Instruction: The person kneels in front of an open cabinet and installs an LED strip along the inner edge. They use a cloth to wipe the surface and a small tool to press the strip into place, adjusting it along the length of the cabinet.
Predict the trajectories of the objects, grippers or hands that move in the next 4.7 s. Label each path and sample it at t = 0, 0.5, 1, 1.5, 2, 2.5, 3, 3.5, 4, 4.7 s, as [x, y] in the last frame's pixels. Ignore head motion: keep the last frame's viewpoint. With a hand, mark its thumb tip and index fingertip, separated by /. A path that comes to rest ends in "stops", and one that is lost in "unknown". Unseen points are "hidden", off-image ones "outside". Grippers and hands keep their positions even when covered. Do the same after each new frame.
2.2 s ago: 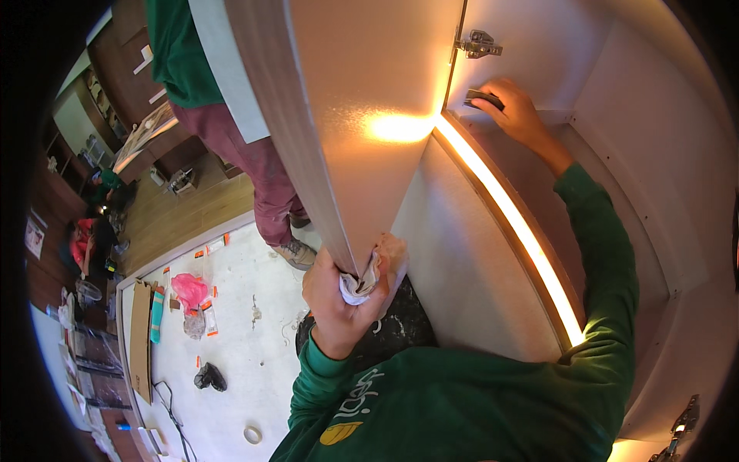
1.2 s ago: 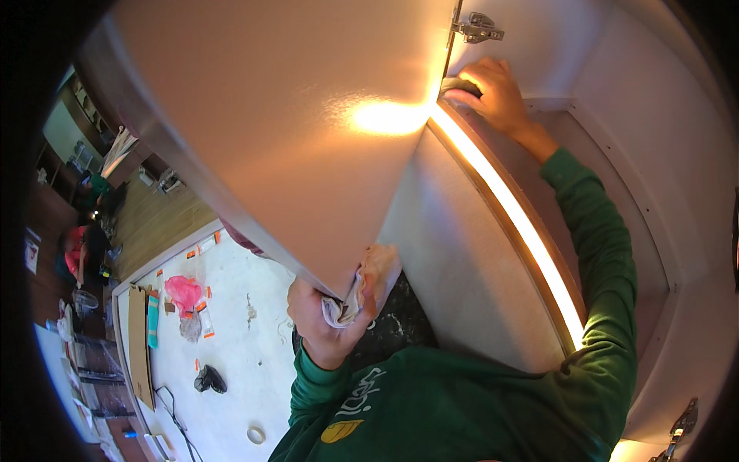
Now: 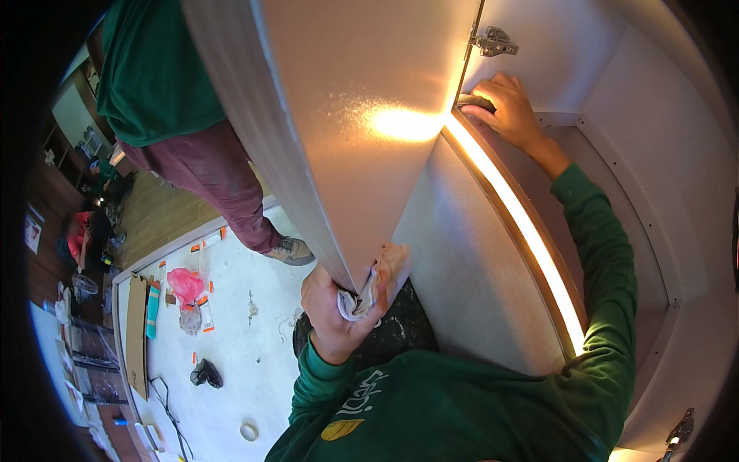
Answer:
white cloth rag: [367, 291] [368, 285] [364, 284] [367, 283] [368, 283] [368, 279] [370, 283] [365, 284] [363, 288] [356, 276]
small dark flat scraper: [476, 103] [485, 79] [475, 100] [477, 101] [474, 99] [570, 105] [483, 119] hidden hidden [467, 111]
glossy beige cabinet door: [349, 118] [340, 112] [332, 107] [340, 109] [316, 85] [299, 60] [312, 55] [302, 73] [293, 107] [351, 106]
left hand: [383, 282]/[347, 251] [384, 278]/[346, 248] [379, 276]/[343, 243] [378, 273]/[346, 244] [367, 275]/[328, 241] [361, 274]/[319, 237] [359, 272]/[314, 232] [355, 278]/[309, 241] [359, 287]/[307, 251] [350, 257]/[317, 222]
right hand: [466, 109]/[474, 98] [471, 87]/[481, 79] [464, 109]/[471, 95] [464, 109]/[473, 97] [466, 108]/[477, 96] [560, 105]/[566, 100] [509, 131]/[482, 114] [584, 125]/[582, 112] [575, 122]/[573, 107] [489, 116]/[454, 105]

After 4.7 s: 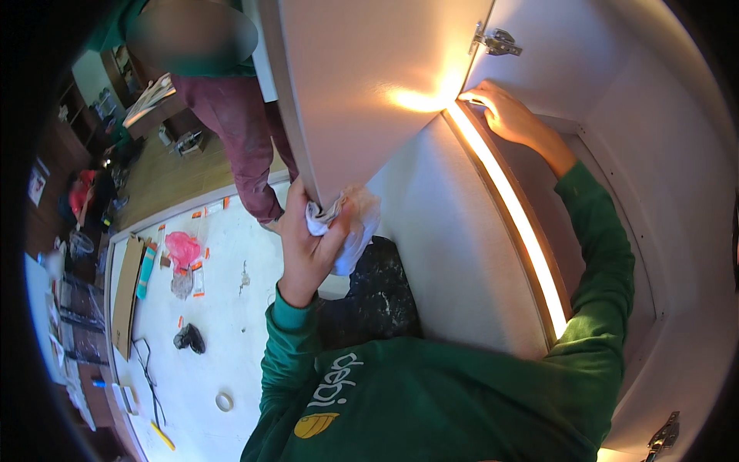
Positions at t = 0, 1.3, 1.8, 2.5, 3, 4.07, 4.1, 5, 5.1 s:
white cloth rag: [349, 225] [330, 224] [338, 225] [341, 221] [340, 222] [340, 221] [342, 221] [336, 234] [335, 243]
small dark flat scraper: [471, 102] [533, 207] [534, 208] [514, 169] [503, 147] [471, 110] [467, 107] [515, 178] [508, 168]
glossy beige cabinet door: [364, 75] [333, 27] [327, 64] [321, 87] [323, 86] [328, 76] [328, 74] [331, 55] [330, 50]
left hand: [345, 206]/[320, 171] [311, 197]/[295, 175] [311, 209]/[289, 183] [317, 208]/[293, 185] [320, 206]/[299, 181] [321, 204]/[306, 185] [322, 202]/[306, 184] [314, 201]/[306, 179] [313, 205]/[306, 184]
right hand: [492, 108]/[459, 95] [530, 228]/[516, 216] [532, 220]/[522, 194] [509, 174]/[499, 155] [498, 149]/[483, 135] [475, 115]/[469, 116] [470, 112]/[465, 112] [518, 187]/[508, 183] [517, 185]/[512, 177]

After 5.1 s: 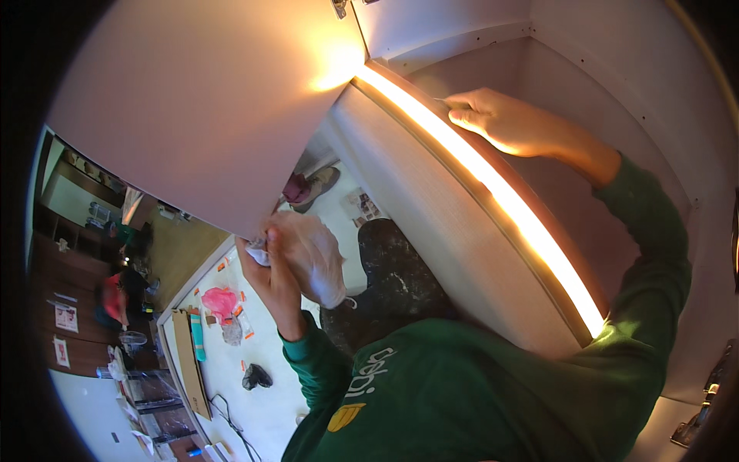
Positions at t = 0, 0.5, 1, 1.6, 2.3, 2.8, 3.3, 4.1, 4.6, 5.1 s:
white cloth rag: [305, 254] [342, 272] [395, 127] [398, 137] [388, 82] [437, 88] [445, 99] [405, 191] [472, 161] [533, 98]
small dark flat scraper: [446, 103] [506, 53] [470, 111] [475, 125] [554, 15] [561, 13] [556, 24] [494, 61] outside [451, 46]
glossy beige cabinet door: [206, 102] [194, 71] stops
left hand: [269, 231]/[258, 214] [327, 226]/[334, 209] [399, 126]/[402, 109] [397, 132]/[406, 117] [394, 87]/[402, 77] [443, 108]/[444, 104] [446, 107]/[451, 104] [508, 73]/[511, 80] outside/[452, 6] [429, 83]/[422, 75]
right hand: [459, 117]/[460, 108] [519, 63]/[492, 51] [488, 127]/[468, 108] [484, 130]/[458, 103] [565, 17]/outside [584, 17]/outside [579, 20]/[545, 1] [523, 51]/[497, 30] [460, 135]/[442, 106] [526, 92]/[512, 90]

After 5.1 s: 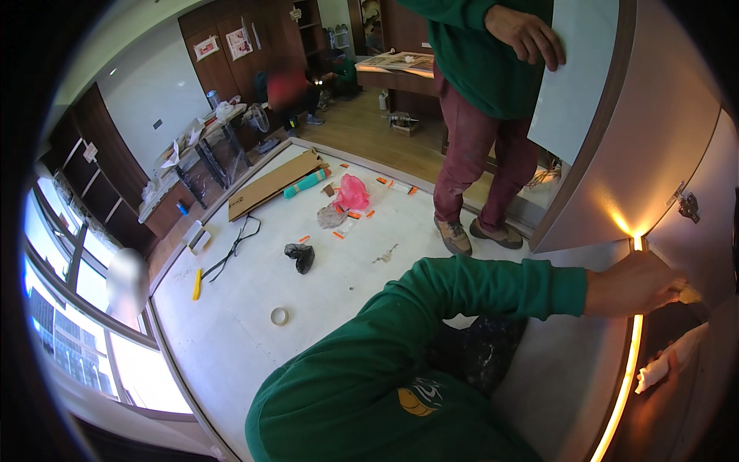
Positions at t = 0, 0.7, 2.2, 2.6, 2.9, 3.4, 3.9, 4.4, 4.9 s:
white cloth rag: [672, 358] [700, 349] [698, 356] [696, 354] [703, 356] [704, 348] [693, 360] stops
small dark flat scraper: [689, 295] [633, 359] [619, 398] [628, 353] [628, 354] [627, 355] [626, 356] [643, 337] [658, 317]
left hand: [668, 298]/[668, 289] [629, 355]/[633, 362] [619, 369]/[629, 384] [621, 337]/[628, 345] [630, 325]/[637, 330] [622, 247]/[631, 251] [625, 338]/[633, 346] [625, 331]/[634, 339] [623, 326]/[634, 332]
right hand: [674, 351]/[670, 342] [704, 344]/[700, 335] [715, 348]/[712, 336] [713, 344]/[710, 330] [714, 344]/[709, 333] [710, 341]/[703, 328] [707, 350]/[703, 337] [709, 346]/[703, 335] [706, 345]/[699, 332]

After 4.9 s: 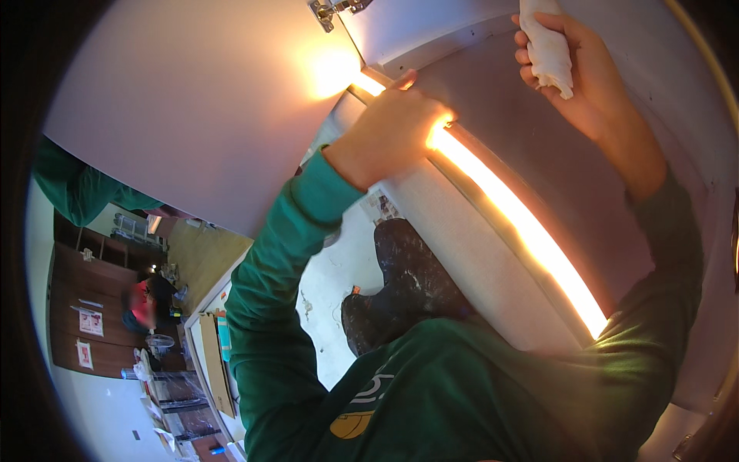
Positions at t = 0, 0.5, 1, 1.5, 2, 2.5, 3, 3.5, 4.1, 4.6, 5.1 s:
white cloth rag: [547, 46] [549, 35] [536, 28] [547, 32] [545, 43] [544, 46] [543, 49] [547, 47] [544, 47] [542, 52] [540, 52]
small dark flat scraper: [450, 81] [432, 50] [478, 18] [491, 29] [487, 34] [487, 24] [488, 28] [490, 25] stops
left hand: [434, 136]/[457, 120] [411, 71]/[431, 52] [467, 39]/outside [477, 78]/[477, 57] [481, 130]/[476, 130] [474, 117]/[474, 110] [458, 112]/[464, 101] [452, 76]/[439, 75] [456, 117]/[458, 114] [463, 113]/[467, 111] [429, 53]/[434, 49]
right hand: [537, 17]/[516, 21] [537, 4]/[515, 11] [512, 22]/[507, 25] [520, 17]/[522, 18] [515, 20]/[520, 20] [526, 15]/outside [526, 22]/[525, 2] [529, 14]/outside [529, 14]/[530, 2] stops

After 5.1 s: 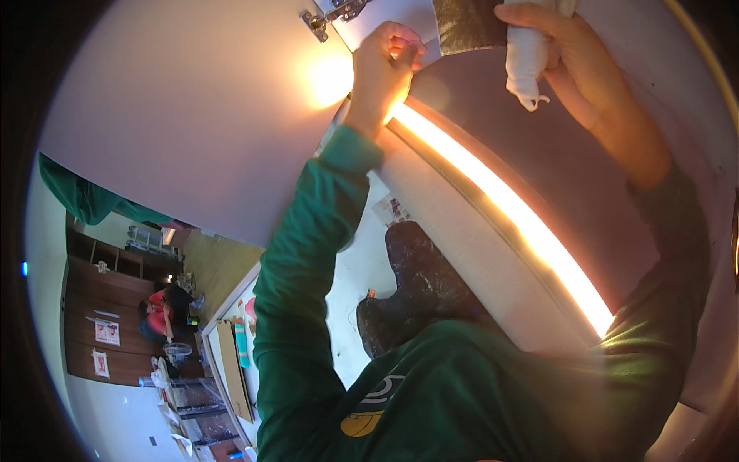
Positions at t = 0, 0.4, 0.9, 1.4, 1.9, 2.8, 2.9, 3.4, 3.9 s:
white cloth rag: [528, 49] [536, 52] [541, 21] [538, 20] [536, 32] [536, 51] [534, 51] [544, 25] [515, 23]
small dark flat scraper: [471, 24] [482, 30] [487, 23] [480, 16] [479, 11] [479, 19] [478, 21] [483, 13] [470, 67]
left hand: [423, 58]/[428, 53] [471, 78]/[459, 77] [515, 174]/[482, 165] [372, 87]/[374, 85] [415, 117]/[427, 108] [477, 172]/[496, 161] [448, 141]/[460, 129] [378, 95]/[383, 82] [432, 62]/[467, 74]
right hand: [510, 13]/[511, 4] [520, 19]/[520, 12] [512, 10]/[514, 13] [510, 2]/[515, 13] [504, 0]/[510, 12] outside [519, 0]/outside [511, 8]/[520, 24] [496, 39]/[497, 33]

